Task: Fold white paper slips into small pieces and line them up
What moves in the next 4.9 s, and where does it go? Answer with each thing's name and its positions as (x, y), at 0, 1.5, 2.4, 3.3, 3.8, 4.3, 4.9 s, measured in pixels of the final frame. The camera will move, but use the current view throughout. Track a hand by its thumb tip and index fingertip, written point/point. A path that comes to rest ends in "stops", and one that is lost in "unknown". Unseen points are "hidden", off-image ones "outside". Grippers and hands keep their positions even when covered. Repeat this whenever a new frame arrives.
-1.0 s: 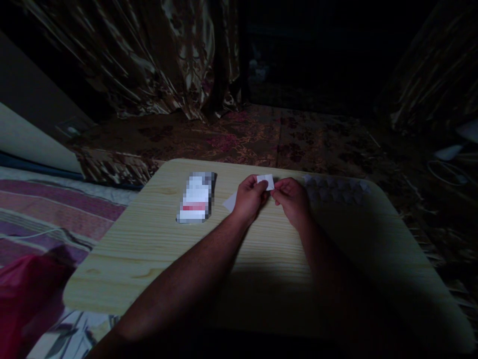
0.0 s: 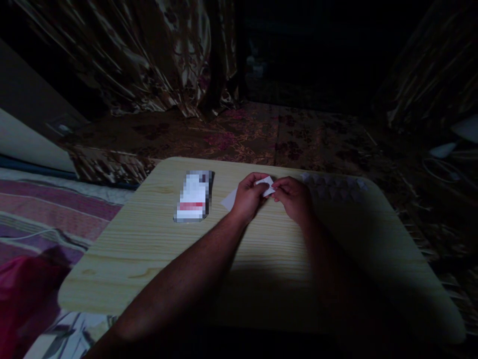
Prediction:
left hand: (269, 187)/(269, 179) (274, 191)/(270, 194) stops

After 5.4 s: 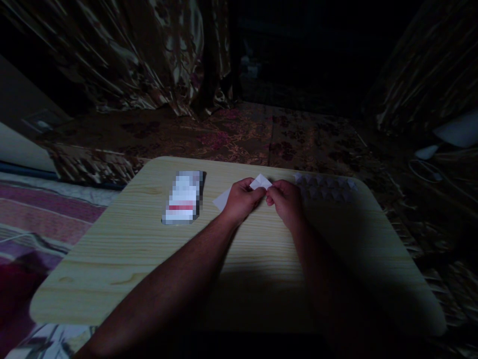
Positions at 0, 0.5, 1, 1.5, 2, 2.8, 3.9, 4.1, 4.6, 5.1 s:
right hand: (269, 189)/(268, 191) (268, 188)/(268, 192) (268, 189)/(267, 193) (268, 190)/(267, 194) (269, 191)/(269, 194) (265, 189)/(268, 195) (264, 190)/(266, 195) (264, 190)/(266, 195) (265, 189)/(267, 194) (269, 189)/(269, 182)

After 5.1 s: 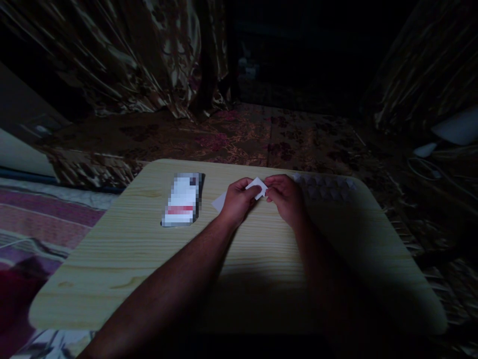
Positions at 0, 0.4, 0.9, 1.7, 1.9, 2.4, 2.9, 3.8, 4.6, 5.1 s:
small folded white paper slip: (258, 187) (258, 189) (264, 206) (267, 212) (267, 212) (268, 212) (269, 210) (270, 209) (269, 204) (269, 204)
left hand: (262, 188)/(259, 190) (263, 190)/(260, 192) (266, 201)/(264, 203) (266, 209)/(265, 208) (266, 211)/(266, 209) (266, 210)/(266, 210) (269, 208)/(266, 208) (274, 207)/(269, 207) (271, 202)/(267, 204) (271, 204)/(267, 205)
right hand: (268, 190)/(267, 183) (266, 193)/(265, 191) (270, 201)/(270, 200) (271, 204)/(269, 204) (270, 204)/(269, 203) (269, 203)/(269, 203) (269, 200)/(268, 201) stops

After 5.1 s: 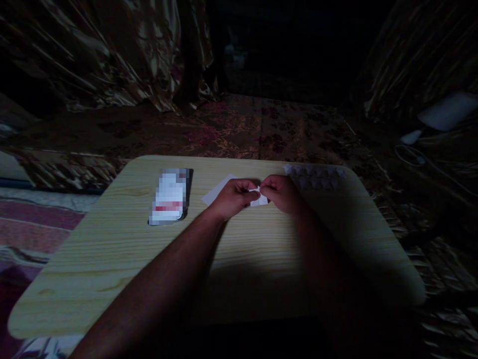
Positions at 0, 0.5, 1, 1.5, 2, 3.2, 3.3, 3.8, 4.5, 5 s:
small folded white paper slip: (259, 196) (258, 199) (259, 198) (258, 199) (259, 193) (254, 189) stops
right hand: (261, 190)/(260, 191) (260, 192)/(260, 190) (261, 191)/(260, 191) (261, 192)/(261, 189) (263, 188)/(265, 180) (262, 188)/(262, 180) (262, 187)/(262, 180) (261, 188)/(261, 180) (261, 187)/(263, 177) (261, 187)/(263, 177)

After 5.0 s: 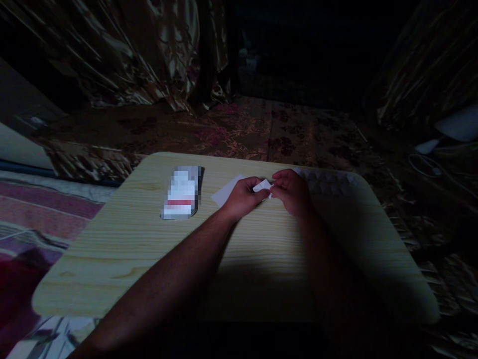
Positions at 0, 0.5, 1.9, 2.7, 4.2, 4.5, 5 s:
small folded white paper slip: (264, 187) (266, 186) (264, 185) (260, 177) (259, 192) (260, 196) (262, 202)
left hand: (271, 193)/(268, 192) (266, 188)/(262, 190) (265, 183)/(260, 184) (263, 182)/(257, 181) (262, 186)/(260, 190) (264, 191)/(262, 193) (265, 198)/(265, 198)
right hand: (271, 189)/(274, 179) (273, 188)/(275, 177) (270, 187)/(272, 179) (271, 183)/(274, 177) (268, 187)/(265, 187) (268, 190)/(266, 190) (268, 194)/(267, 194)

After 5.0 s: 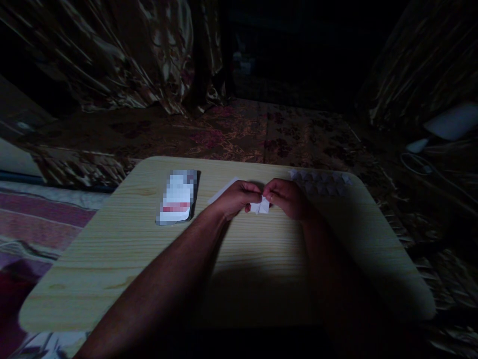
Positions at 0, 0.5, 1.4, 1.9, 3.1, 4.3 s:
small folded white paper slip: (260, 204) (260, 202) (261, 209) (262, 211) (265, 198) (263, 194)
left hand: (262, 200)/(263, 201) (261, 197)/(261, 198) (263, 205)/(265, 204) (264, 207)/(265, 206) (270, 199)/(268, 199) (270, 195)/(264, 198)

